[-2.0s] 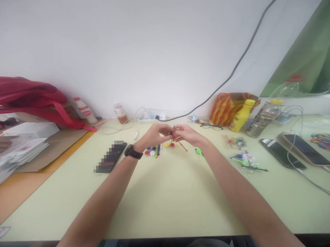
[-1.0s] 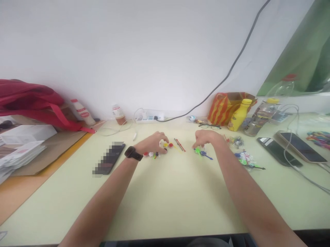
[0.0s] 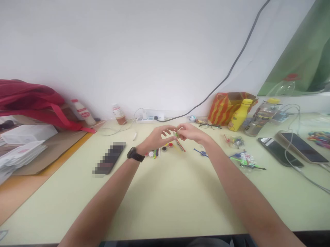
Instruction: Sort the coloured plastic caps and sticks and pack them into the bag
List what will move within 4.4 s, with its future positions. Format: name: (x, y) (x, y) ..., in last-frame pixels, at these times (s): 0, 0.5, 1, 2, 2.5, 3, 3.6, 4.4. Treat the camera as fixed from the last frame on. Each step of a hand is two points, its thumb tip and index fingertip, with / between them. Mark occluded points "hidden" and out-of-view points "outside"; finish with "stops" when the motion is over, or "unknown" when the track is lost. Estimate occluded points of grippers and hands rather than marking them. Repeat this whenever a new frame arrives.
green plastic cap: (176, 134) (175, 140) (175, 146) (171, 149) stops
green plastic stick: (177, 137) hidden hidden hidden hidden (180, 145) stops
left hand: (176, 138)/(177, 132) (178, 139)/(176, 138) (176, 150)/(174, 149) (164, 152)/(166, 144) (165, 152)/(167, 144) (170, 143)/(170, 138) (176, 135)/(173, 132) (174, 146)/(170, 145)
right hand: (178, 134)/(177, 133) (175, 137)/(174, 137) (181, 138)/(182, 138) (175, 146)/(175, 142) (172, 148)/(172, 144) unknown

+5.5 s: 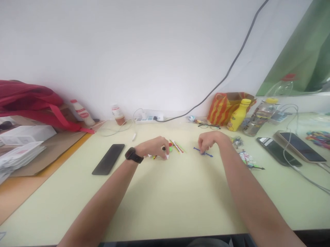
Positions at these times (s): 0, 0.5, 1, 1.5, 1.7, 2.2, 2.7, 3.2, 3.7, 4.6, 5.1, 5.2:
green plastic stick: (180, 146) (180, 146) hidden hidden hidden hidden hidden hidden hidden (172, 155) (172, 151) (172, 151)
blue plastic cap: (203, 152) (194, 146) (183, 139) (173, 132) (172, 132) (171, 132) (180, 155) (170, 152) stops
blue plastic stick: (203, 152) (197, 141) (178, 134) (173, 134) (173, 134) (172, 134) (186, 141) (183, 146) (180, 152) (173, 154) (174, 151) (174, 151)
left hand: (168, 159)/(168, 156) (164, 156)/(168, 148) (176, 141)/(175, 136) (175, 135)/(175, 133) (174, 135)/(174, 133) (174, 136)/(174, 134) (180, 160)/(177, 158) (170, 156)/(174, 154) (164, 156)/(168, 146) (157, 142)/(157, 138) (173, 146)/(173, 146) unknown
right hand: (203, 154)/(203, 151) (190, 144)/(194, 140) (170, 133)/(178, 133) (173, 133)/(171, 131) (174, 135)/(171, 130) (174, 135)/(170, 131) (185, 143)/(182, 140) (174, 148)/(174, 143) (175, 150)/(174, 145) (168, 147)/(169, 145) (205, 138)/(204, 137) (227, 141)/(228, 144)

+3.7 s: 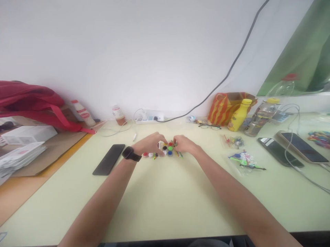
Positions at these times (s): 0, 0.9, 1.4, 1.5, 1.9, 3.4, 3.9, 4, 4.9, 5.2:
blue plastic stick: (180, 152) (174, 155) (175, 151) stops
clear plastic bag: (244, 161) (244, 161) (244, 161) (244, 161) (241, 164) hidden (210, 120) (205, 119) hidden hidden
blue plastic cap: hidden hidden hidden hidden hidden hidden hidden (189, 137) (179, 130) (178, 132)
blue plastic stick: hidden hidden hidden hidden hidden (192, 141) (193, 140) (190, 137) (180, 132) (179, 135)
left hand: (164, 156)/(168, 147) (158, 142)/(157, 138) (173, 146)/(174, 146) unknown
right hand: (175, 150)/(174, 145) (168, 148)/(170, 145) (205, 139)/(204, 137) (228, 142)/(229, 144) (246, 154)/(249, 162) unknown

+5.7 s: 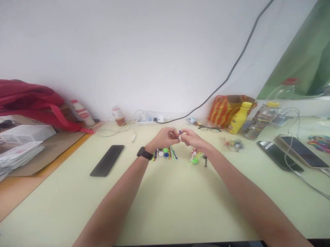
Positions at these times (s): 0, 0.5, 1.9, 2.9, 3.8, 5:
blue plastic stick: (180, 134) (188, 147) stops
white plastic cap: (194, 153) (194, 153) (198, 151) (187, 134) hidden hidden
white plastic stick: (192, 156) (192, 156) (195, 151) (188, 135) (195, 147) hidden
red plastic cap: (199, 150) (199, 150) (199, 150) (199, 150) (204, 151) (186, 135)
red plastic stick: (202, 148) (202, 148) (202, 148) (202, 148) (202, 152) (186, 135)
left hand: (181, 142)/(178, 140) (177, 146)/(175, 143) (181, 149)/(181, 144) (191, 139)/(191, 137) (186, 148)/(185, 147) (187, 139)/(187, 136)
right hand: (181, 138)/(179, 136) (191, 145)/(186, 144) (203, 150)/(201, 150) (188, 137)/(189, 137) (210, 154)/(205, 152) (186, 136)/(187, 136)

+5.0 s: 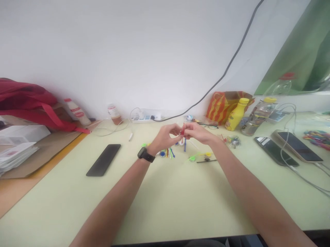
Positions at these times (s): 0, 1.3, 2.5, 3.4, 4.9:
red plastic cap: (183, 132) hidden hidden (177, 147) (177, 147)
red plastic stick: (183, 133) hidden (190, 147) stops
green plastic cap: (193, 158) (189, 146) (183, 152) (182, 148) (182, 148)
green plastic stick: (196, 156) (190, 144) hidden (193, 146) (193, 146)
yellow plastic cap: (208, 155) (208, 155) (208, 155) (208, 155) (183, 130)
yellow plastic stick: (206, 155) (206, 155) (206, 155) (206, 155) (184, 131)
left hand: (184, 137)/(185, 134) (178, 148)/(181, 143) (184, 156)/(185, 154) (177, 149)/(179, 144) (184, 136)/(185, 135)
right hand: (183, 134)/(184, 134) (194, 150)/(190, 148) (185, 144)/(191, 140) (207, 151)/(205, 149) (185, 134)/(183, 133)

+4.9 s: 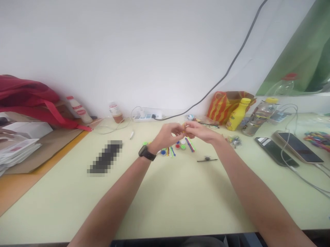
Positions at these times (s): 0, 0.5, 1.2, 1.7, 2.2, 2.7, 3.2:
yellow plastic cap: (185, 129) (185, 158) (177, 151) (177, 151) (177, 151) hidden hidden
yellow plastic stick: (186, 130) (196, 140) (196, 143) (197, 145) (197, 145) (197, 145) hidden
black plastic cap: (207, 158) (207, 158) (204, 152) (184, 127) (185, 129) (187, 156) hidden
black plastic stick: (207, 161) (207, 161) (204, 154) (185, 127) (186, 131) (198, 139) hidden
left hand: (185, 135)/(186, 134) (186, 161)/(187, 159) (182, 146)/(182, 144) (187, 131)/(184, 127) (190, 133)/(188, 131) (189, 161)/(190, 158) (187, 156)/(191, 145)
right hand: (186, 132)/(184, 131) (199, 145)/(196, 143) (206, 154)/(202, 152) (187, 130)/(185, 129) (187, 132)/(185, 130) (197, 140)/(196, 138) (189, 146)/(189, 141)

